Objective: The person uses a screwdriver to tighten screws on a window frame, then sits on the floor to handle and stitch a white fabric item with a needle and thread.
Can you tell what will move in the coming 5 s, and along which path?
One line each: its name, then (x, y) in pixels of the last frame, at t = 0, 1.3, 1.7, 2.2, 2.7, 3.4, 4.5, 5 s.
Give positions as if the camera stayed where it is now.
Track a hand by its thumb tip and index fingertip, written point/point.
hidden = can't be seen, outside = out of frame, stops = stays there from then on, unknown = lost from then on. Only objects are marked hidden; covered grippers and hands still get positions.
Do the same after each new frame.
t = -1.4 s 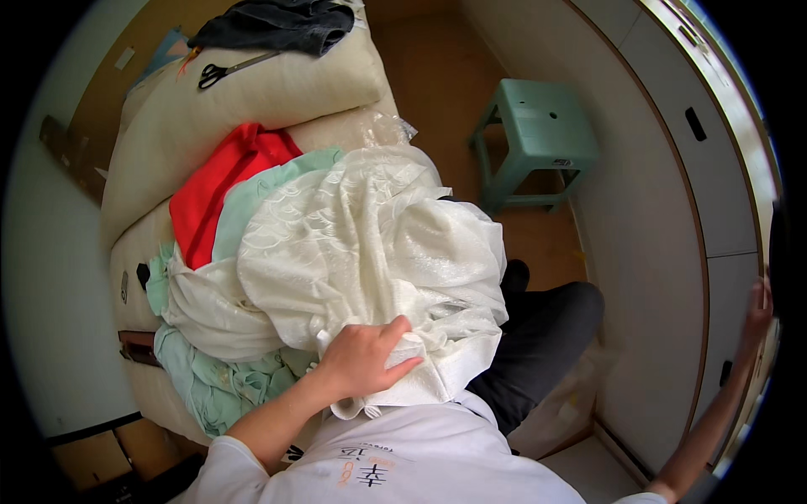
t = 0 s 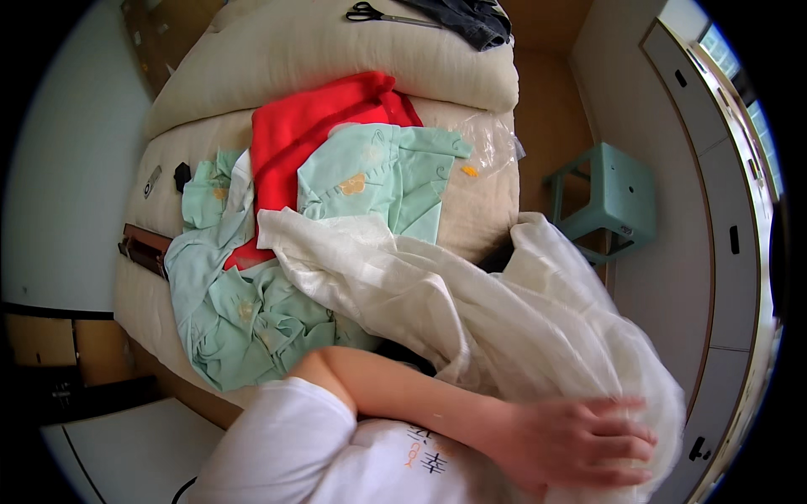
white patterned curtain: (517, 328) (261, 109) (248, 107) stops
mint green embroidered curtain: (277, 302) (277, 302) (277, 302) (329, 261) (280, 232) (492, 333) (495, 217) (527, 269)
left hand: (570, 489)/(637, 466) (196, 51)/(188, 50) (359, 311)/(347, 269) (332, 267)/(336, 259) unknown
right hand: (549, 366)/(573, 328) (565, 316)/(566, 279) (583, 380)/(586, 362) (550, 359)/(548, 347) (540, 352)/(551, 309) (613, 344)/(604, 324) (461, 355)/(477, 293) (589, 355)/(572, 333)

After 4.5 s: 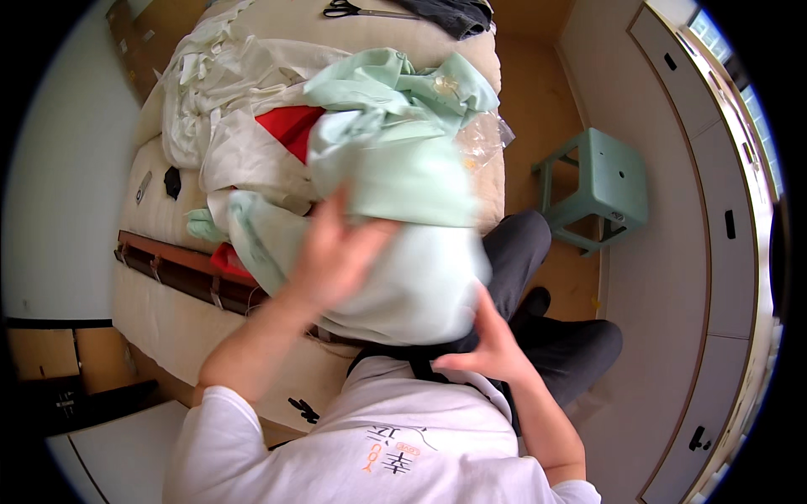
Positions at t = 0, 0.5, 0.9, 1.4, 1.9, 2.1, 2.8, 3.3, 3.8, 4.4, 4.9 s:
mint green embroidered curtain: (385, 202) (505, 259) (394, 223) (486, 176) (670, 245) (671, 251) (584, 238) (687, 284) (658, 300) (615, 278) (605, 265)
left hand: (410, 227)/(410, 189) (395, 330)/(396, 304) (207, 179)/(218, 155) (396, 227)/(417, 212) (456, 235)/(458, 201) (482, 346)/(490, 304) (406, 309)/(426, 299) (478, 348)/(501, 342) (528, 362)/(560, 349) (510, 356)/(524, 359) (492, 367)/(488, 364)
right hand: (445, 346)/(460, 284) (581, 346)/(565, 324) (538, 163)/(506, 148) (491, 314)/(500, 279) (560, 281)/(536, 264) (586, 275)/(566, 254) (562, 290)/(545, 285) (573, 297)/(554, 286) (535, 379)/(545, 365) (535, 378)/(546, 369) (535, 370)/(548, 361)

